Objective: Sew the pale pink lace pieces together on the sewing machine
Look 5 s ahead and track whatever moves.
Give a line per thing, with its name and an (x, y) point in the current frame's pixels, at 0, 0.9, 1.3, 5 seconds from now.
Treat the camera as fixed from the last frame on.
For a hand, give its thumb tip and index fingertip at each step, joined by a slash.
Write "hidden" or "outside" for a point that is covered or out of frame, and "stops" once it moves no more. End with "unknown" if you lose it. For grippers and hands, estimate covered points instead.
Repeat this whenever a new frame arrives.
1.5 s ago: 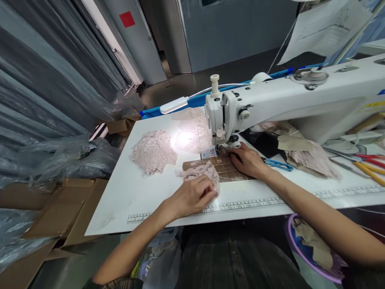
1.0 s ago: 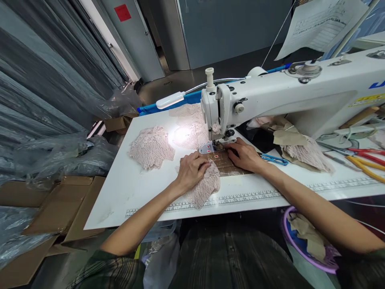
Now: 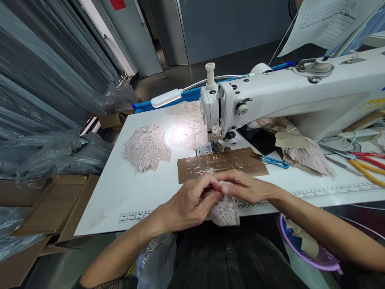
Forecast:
pale pink lace piece: (224, 206) (195, 186) (198, 185) (192, 182)
left hand: (219, 195)/(218, 198) (201, 162)/(205, 164) (209, 164)/(209, 165) unknown
right hand: (220, 194)/(207, 196) (222, 169)/(216, 167) (212, 169)/(213, 161) (215, 168)/(213, 156)

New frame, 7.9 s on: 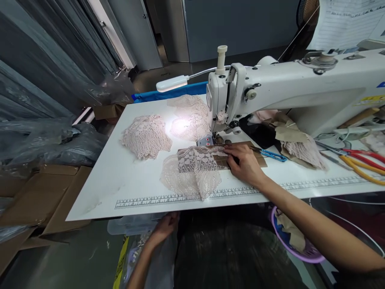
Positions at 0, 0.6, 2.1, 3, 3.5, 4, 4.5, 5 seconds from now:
pale pink lace piece: (194, 172) (196, 171) (197, 161) (196, 153) (194, 155) (193, 154) (198, 153) (198, 153)
left hand: (185, 221)/(184, 223) (203, 152)/(209, 142) (214, 140)/(208, 138) (201, 171)/(204, 173) (215, 172)/(214, 171) (210, 169)/(209, 172) (211, 168)/(211, 168) (214, 172)/(215, 171)
right hand: (229, 158)/(221, 153) (230, 158)/(221, 152) (220, 163)/(225, 167) (221, 161)/(208, 153) (221, 153)/(211, 149) (223, 153)/(212, 148) (230, 151)/(217, 149) (227, 156)/(215, 153)

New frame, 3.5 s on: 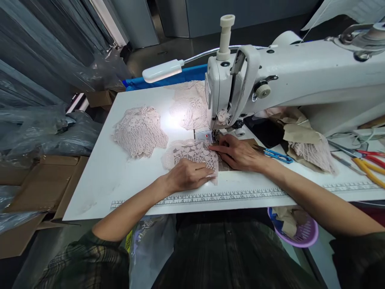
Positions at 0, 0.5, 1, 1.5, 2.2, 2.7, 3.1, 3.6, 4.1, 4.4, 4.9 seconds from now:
pale pink lace piece: (190, 157) (190, 155) (195, 154) (195, 154) (193, 155) (193, 155) (200, 155) (194, 156) (194, 156) (194, 156) (191, 151)
left hand: (213, 177)/(212, 174) (208, 173)/(207, 175) (209, 171)/(209, 172) (212, 175)/(213, 174) (210, 172)/(211, 172) (213, 171)/(216, 170) (209, 159)/(207, 155) (212, 161)/(212, 152) (213, 162)/(213, 151) (212, 162)/(215, 151) (211, 155)/(213, 145)
right hand: (220, 154)/(209, 149) (223, 154)/(211, 148) (230, 153)/(216, 149) (227, 157)/(214, 154) (227, 157)/(214, 154) (228, 162)/(213, 160) (228, 164)/(213, 163) (228, 164)/(213, 162) (227, 163)/(213, 162) (226, 162)/(213, 161) (225, 158)/(213, 154)

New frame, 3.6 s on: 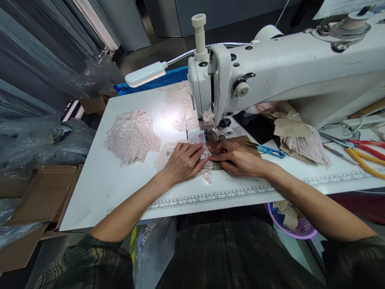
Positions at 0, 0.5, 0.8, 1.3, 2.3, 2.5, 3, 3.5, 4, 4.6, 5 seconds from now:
pale pink lace piece: (188, 157) (187, 158) (188, 157) (184, 152) (185, 153) (186, 153) (184, 152) (182, 150) (188, 151) (189, 153) (185, 150)
left hand: (205, 161)/(205, 152) (206, 162)/(207, 151) (206, 162)/(208, 150) (205, 156)/(207, 145) (208, 158)/(207, 144) (208, 158)/(207, 145) (207, 157)/(207, 145) (205, 149)/(205, 138) (200, 164)/(196, 152) (190, 146)/(195, 143) (207, 176)/(207, 153)
right hand: (221, 163)/(206, 162) (220, 162)/(206, 162) (219, 161)/(206, 161) (219, 157)/(206, 154) (217, 157)/(207, 153) (218, 158)/(207, 154) (219, 157)/(207, 153) (216, 155)/(207, 145) (225, 143)/(219, 138) (209, 160)/(194, 147) (210, 155)/(204, 154)

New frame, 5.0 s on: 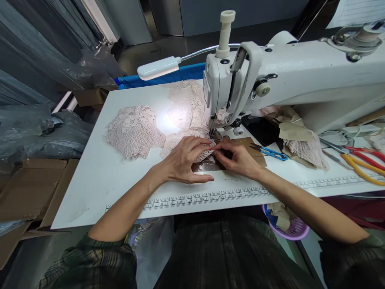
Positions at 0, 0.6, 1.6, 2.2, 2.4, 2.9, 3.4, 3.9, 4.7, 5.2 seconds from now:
blue thread snips: (271, 153) (271, 153) (271, 153) (271, 153) (271, 153) (268, 151) (266, 149) (228, 145) (215, 146) (234, 141)
left hand: (212, 175)/(213, 151) (200, 161)/(208, 135) (191, 148)/(202, 150) (208, 161)/(212, 159) (209, 163)/(214, 160) (210, 165)/(213, 162) (204, 153)/(209, 158) (210, 152)/(203, 142) (206, 149)/(199, 137) (209, 164)/(210, 158)
right hand: (216, 154)/(210, 153) (217, 168)/(208, 165) (222, 163)/(211, 163) (227, 149)/(214, 147) (225, 153)/(212, 149) (241, 141)/(229, 138) (269, 155)/(265, 150) (224, 150)/(225, 151) (210, 146)/(213, 149) (235, 144)/(235, 143)

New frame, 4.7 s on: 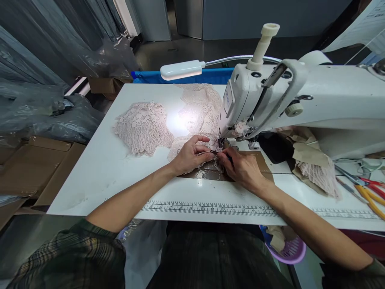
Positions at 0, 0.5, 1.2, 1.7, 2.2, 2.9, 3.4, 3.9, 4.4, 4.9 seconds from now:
pale pink lace piece: (194, 149) (197, 150) stops
blue thread snips: (224, 155) (244, 153) (257, 154) stops
left hand: (215, 157)/(209, 144) (216, 173)/(217, 166) (214, 170)/(217, 168) (220, 172)/(220, 171) (220, 172)/(219, 172) (218, 173)/(218, 172) (217, 175)/(220, 173) (217, 182)/(220, 174) (217, 179)/(219, 174) (218, 174)/(219, 166)
right hand: (219, 155)/(222, 157) (245, 157)/(245, 155) (231, 178)/(219, 171) (231, 179)/(219, 173) (232, 178)/(219, 172) (233, 170)/(220, 163) (233, 169)/(220, 164) (231, 170)/(219, 165) (232, 170)/(219, 165) (229, 165)/(219, 157)

